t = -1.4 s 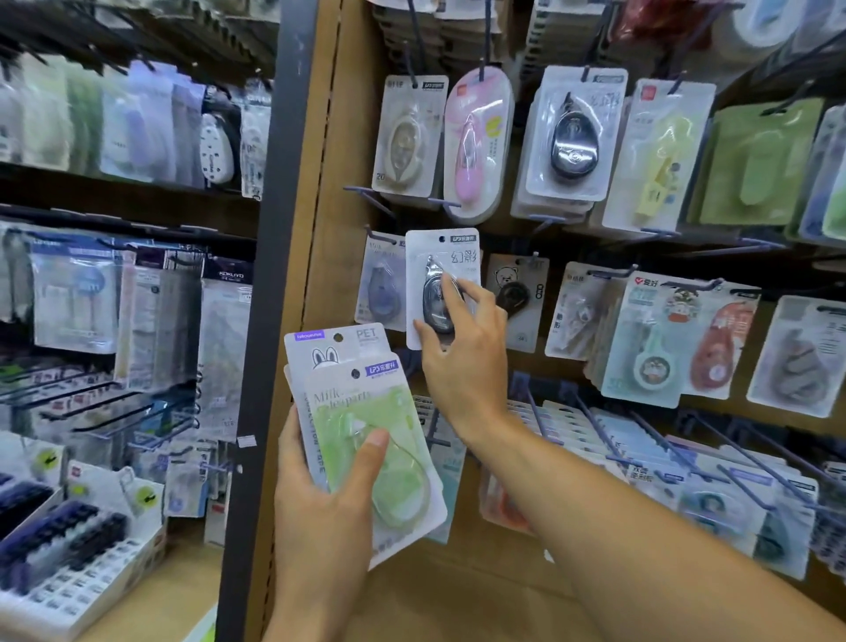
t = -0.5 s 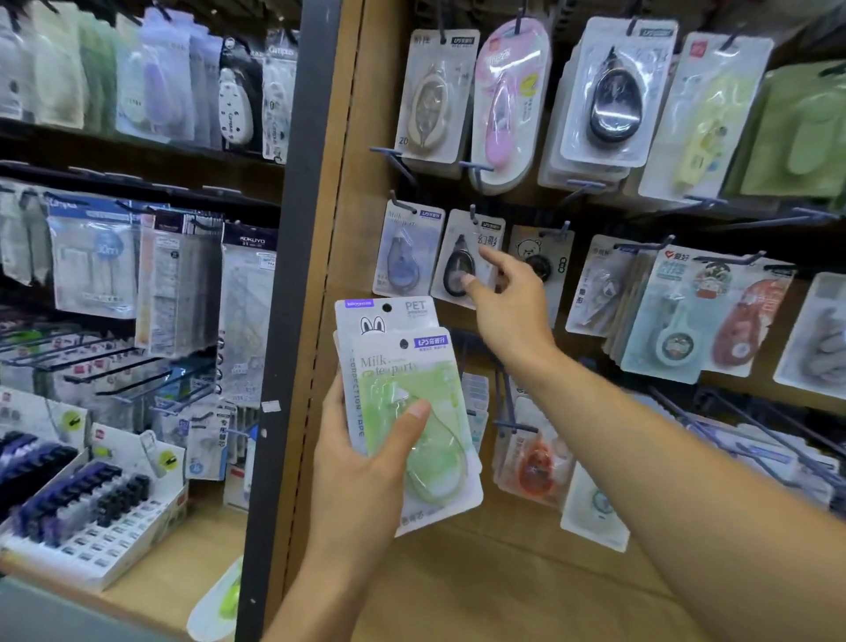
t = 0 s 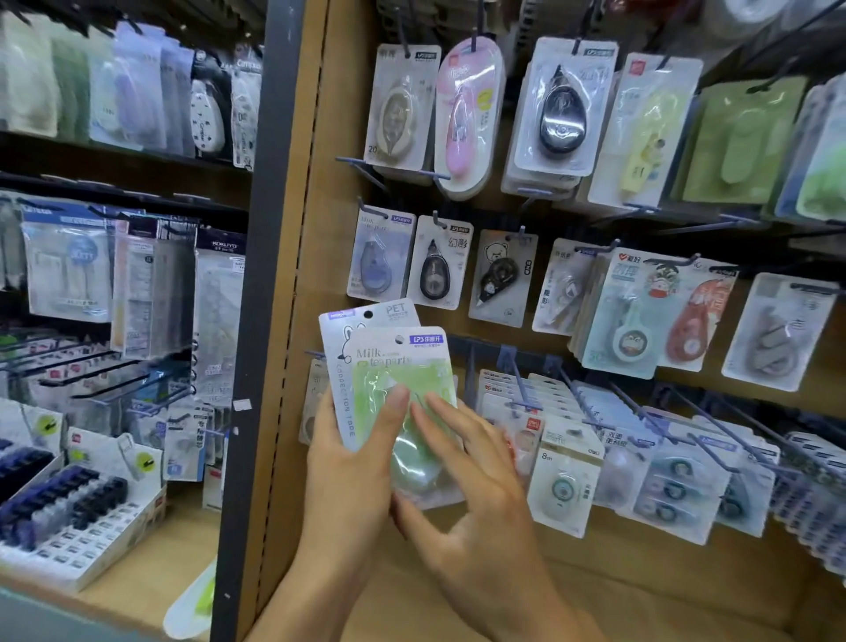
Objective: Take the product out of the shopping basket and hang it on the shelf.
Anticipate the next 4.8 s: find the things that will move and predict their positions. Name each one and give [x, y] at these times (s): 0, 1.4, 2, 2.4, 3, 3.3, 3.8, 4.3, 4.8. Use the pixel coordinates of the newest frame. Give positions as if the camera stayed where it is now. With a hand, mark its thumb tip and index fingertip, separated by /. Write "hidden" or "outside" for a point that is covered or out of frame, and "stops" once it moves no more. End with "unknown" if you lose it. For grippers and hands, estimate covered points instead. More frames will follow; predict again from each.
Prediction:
green correction tape pack: [407, 417] [365, 243] [383, 251] stops
black correction tape on rabbit card: [357, 327] [307, 367] [300, 365] [346, 367] [418, 336] [529, 291] [530, 281] [520, 287] [507, 277]
pink-brown correction tape pack: hidden [354, 460] [344, 449] [387, 457] [362, 371] [438, 407] [449, 400] [434, 393] [430, 396]
left hand: [404, 390]/[384, 369] [324, 414]/[307, 369] [320, 411]/[300, 369] [363, 416]/[349, 372] [421, 414]/[350, 323] [459, 440]/[401, 343] [461, 428]/[420, 357] [445, 420]/[412, 352] [437, 422]/[404, 354]
right hand: [391, 485]/[412, 396] [353, 274]/[360, 227] [380, 284]/[381, 250] [390, 298]/[404, 267] [394, 379]/[447, 315] [512, 313]/[552, 269] [512, 302]/[546, 257] [501, 303]/[535, 266] [497, 305]/[508, 267]

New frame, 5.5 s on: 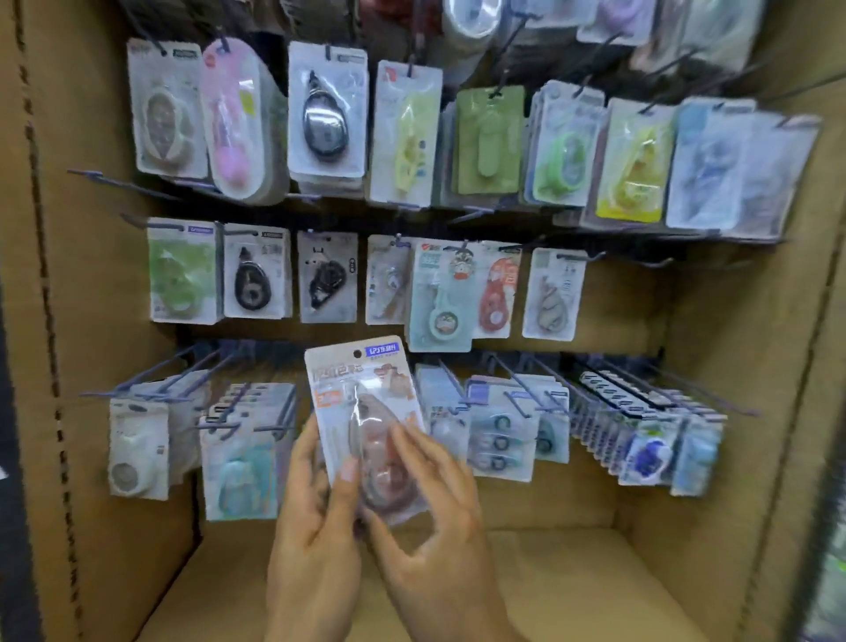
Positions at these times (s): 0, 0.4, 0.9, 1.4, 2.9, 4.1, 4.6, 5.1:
pink-brown correction tape pack: [373, 430] [545, 324] [419, 292] [402, 285] [391, 276] hidden hidden hidden
left hand: [352, 458]/[335, 413] [517, 369]/[528, 318] [406, 329]/[396, 285] [375, 316]/[378, 275] [371, 339]/[362, 319] outside outside outside
right hand: [358, 510]/[389, 425] [520, 370]/[554, 315] [412, 335]/[425, 281] [385, 325]/[407, 276] [385, 312]/[385, 296] outside outside outside

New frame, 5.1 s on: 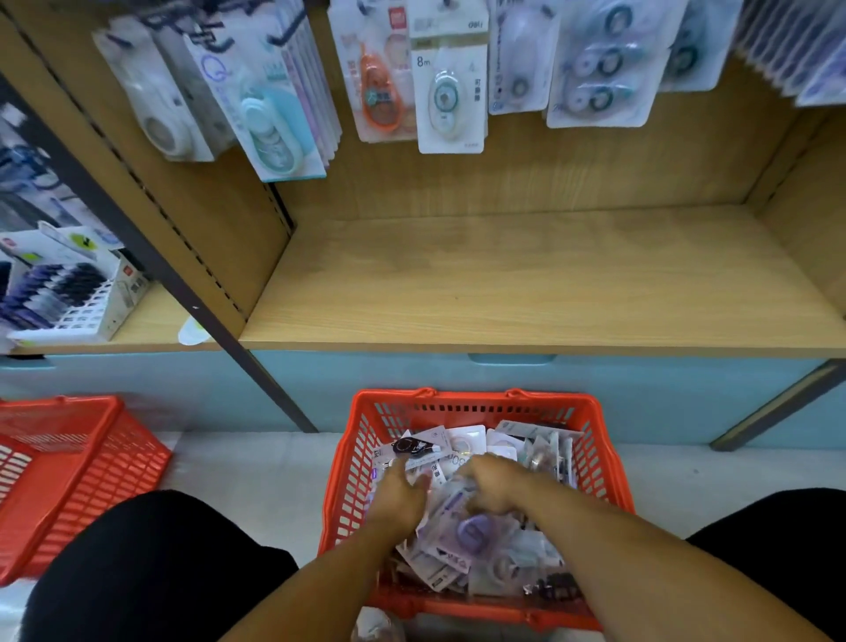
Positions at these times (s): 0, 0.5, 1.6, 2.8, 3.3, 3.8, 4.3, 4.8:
lavender-blue correction tape pack: [465, 527] [441, 331] [465, 387] [410, 355] [449, 289] [406, 298] [411, 283] [406, 284]
pink-brown correction tape pack: hidden hidden hidden hidden hidden [486, 269] [468, 242] [455, 246]
left hand: [428, 473]/[412, 455] [455, 337]/[452, 325] [477, 404]/[465, 384] [429, 349]/[410, 333] [435, 318]/[458, 314] [406, 273]/[445, 307] [414, 266]/[455, 271] [409, 275]/[447, 274]
right hand: [464, 512]/[462, 492] [454, 302]/[446, 288] [500, 483]/[541, 440] [509, 408]/[502, 382] [470, 348]/[474, 340] [443, 346]/[415, 330] [439, 363]/[430, 296] [442, 312]/[448, 250]

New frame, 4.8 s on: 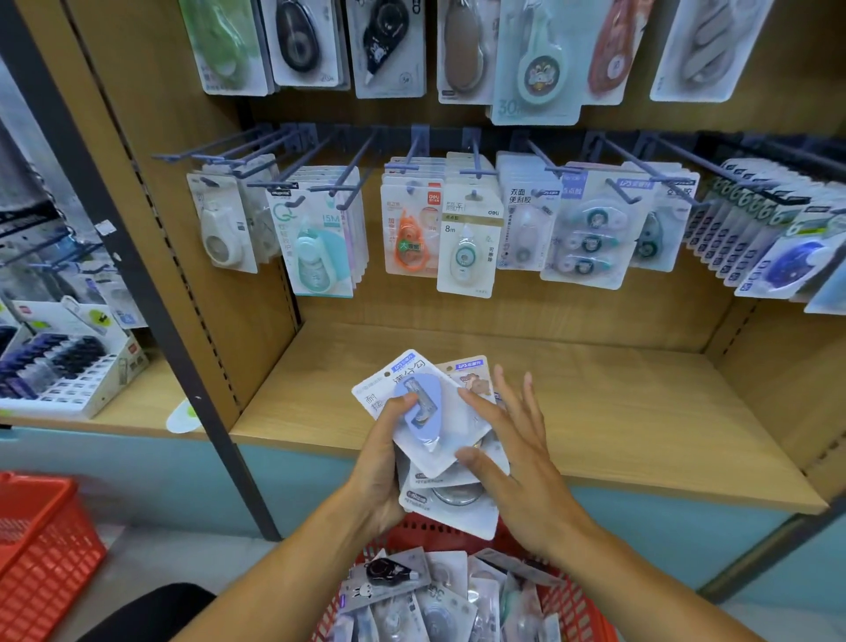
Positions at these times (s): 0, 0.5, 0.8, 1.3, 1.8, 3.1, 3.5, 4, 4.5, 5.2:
lavender-blue correction tape pack: [422, 412] [450, 404] [447, 378] [398, 227] [360, 114] [419, 27] outside outside [475, 5] outside
pink-brown correction tape pack: [467, 381] [477, 363] hidden hidden hidden [365, 101] [340, 87] [335, 61] [359, 74] [379, 70]
pink-brown correction tape pack: hidden hidden hidden hidden hidden [403, 210] [397, 174] [394, 161] [410, 173] [407, 195]
lavender-blue correction tape pack: hidden hidden hidden hidden hidden [272, 80] [243, 77] [236, 49] [256, 41] [296, 75]
left hand: [422, 399]/[455, 401] [446, 392]/[439, 381] [444, 358]/[444, 358] [383, 213]/[397, 213] [345, 58]/[425, 107] [373, 52]/[374, 66] [339, 31]/[342, 59] [330, 2]/[328, 28] [354, 14]/[356, 31] [390, 33]/[386, 58]
right hand: [457, 446]/[461, 384] [449, 430]/[465, 400] [445, 401]/[456, 344] [399, 217]/[429, 139] [308, 128]/[324, 1] [408, 65]/outside [440, 44]/outside [442, 42]/outside [450, 57]/outside [347, 115]/[376, 4]

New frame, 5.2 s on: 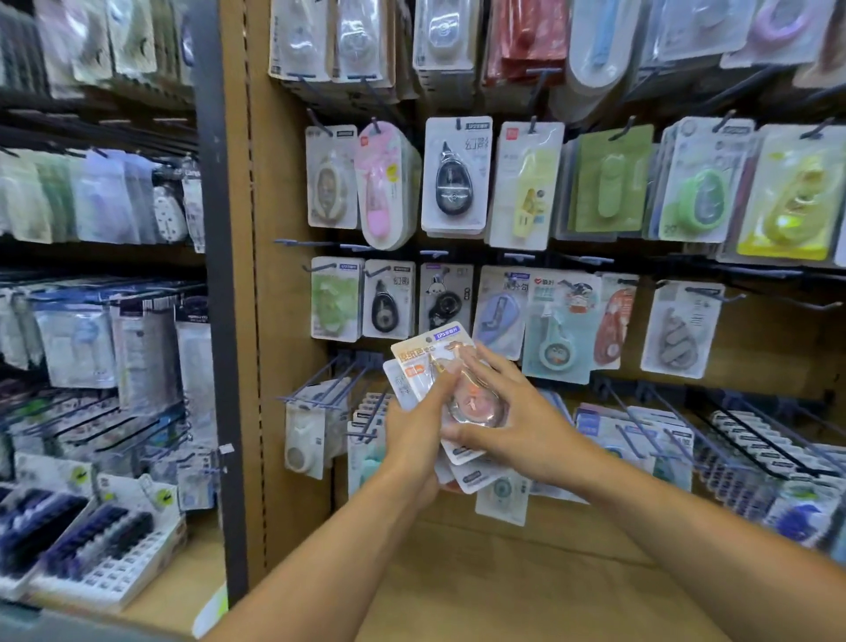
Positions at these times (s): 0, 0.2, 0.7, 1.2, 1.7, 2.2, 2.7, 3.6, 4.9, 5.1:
pink-brown correction tape pack: [456, 390] [464, 381] [518, 365] [673, 345] [667, 340] [659, 341] [658, 340] [642, 328] [642, 318] [642, 318]
pink-brown correction tape pack: [469, 470] [448, 442] [477, 426] [528, 428] [528, 430] [514, 429] [534, 430] [559, 436] [590, 387] [682, 344]
lavender-blue correction tape pack: [400, 384] [396, 378] [418, 379] [460, 377] [459, 378] [446, 381] [469, 375] [492, 383] [517, 423] [538, 424]
left hand: [465, 372]/[457, 371] [458, 365]/[454, 370] [481, 387]/[476, 380] [520, 393]/[514, 382] [523, 393]/[511, 379] [507, 396]/[495, 383] [531, 398]/[513, 378] [555, 400]/[533, 381] [524, 395]/[523, 384] [538, 391]/[538, 380]
right hand: [439, 434]/[456, 351] [452, 406]/[470, 338] [502, 381]/[527, 336] [642, 368]/[679, 328] [633, 366]/[672, 323] [634, 367]/[674, 325] [623, 369]/[667, 327] [617, 351]/[640, 311] [566, 415]/[592, 359] [647, 370]/[689, 325]

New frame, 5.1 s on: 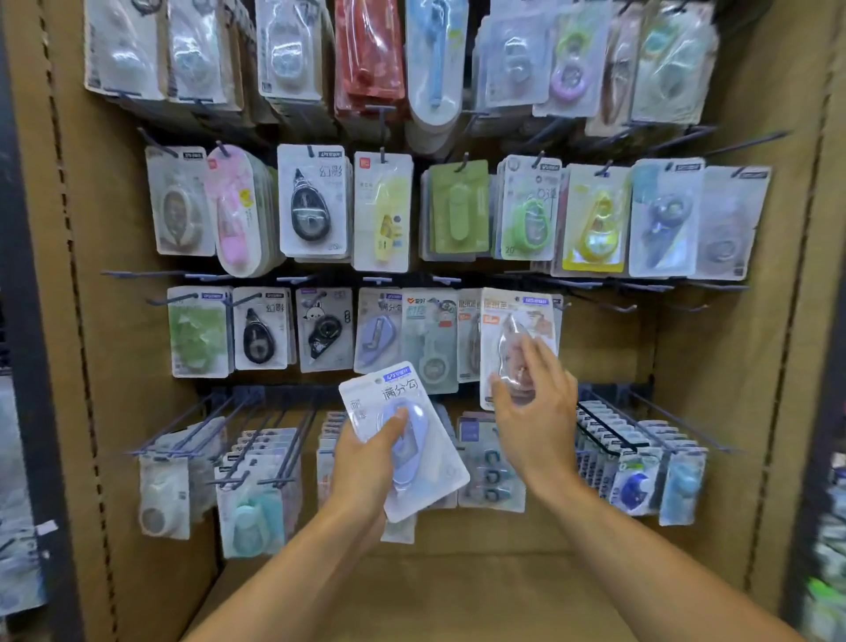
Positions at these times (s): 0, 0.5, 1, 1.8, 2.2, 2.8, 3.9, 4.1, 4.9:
pink-brown correction tape pack: [518, 351] [510, 350] [485, 336] stops
lavender-blue correction tape pack: [403, 441] [411, 443] [409, 441] [417, 448] [373, 377] [387, 359] [362, 330] [354, 308] [354, 308]
pale aqua correction tape pack: hidden hidden hidden hidden [322, 446] [329, 453] [346, 402] [361, 378] [384, 361]
left hand: [403, 409]/[402, 397] [407, 411]/[402, 396] [411, 416]/[403, 401] [401, 409]/[408, 410] [318, 425]/[312, 417] [325, 427]/[314, 414] [345, 388]/[342, 376] [363, 368]/[359, 353] [376, 379]/[358, 369]
right hand: [495, 377]/[525, 334] [494, 376]/[516, 331] [478, 361]/[485, 324] [409, 483]/[432, 400] [376, 405]/[402, 336] [376, 382]/[403, 325] [384, 335]/[383, 334] [379, 351]/[387, 340] [389, 377]/[406, 373]

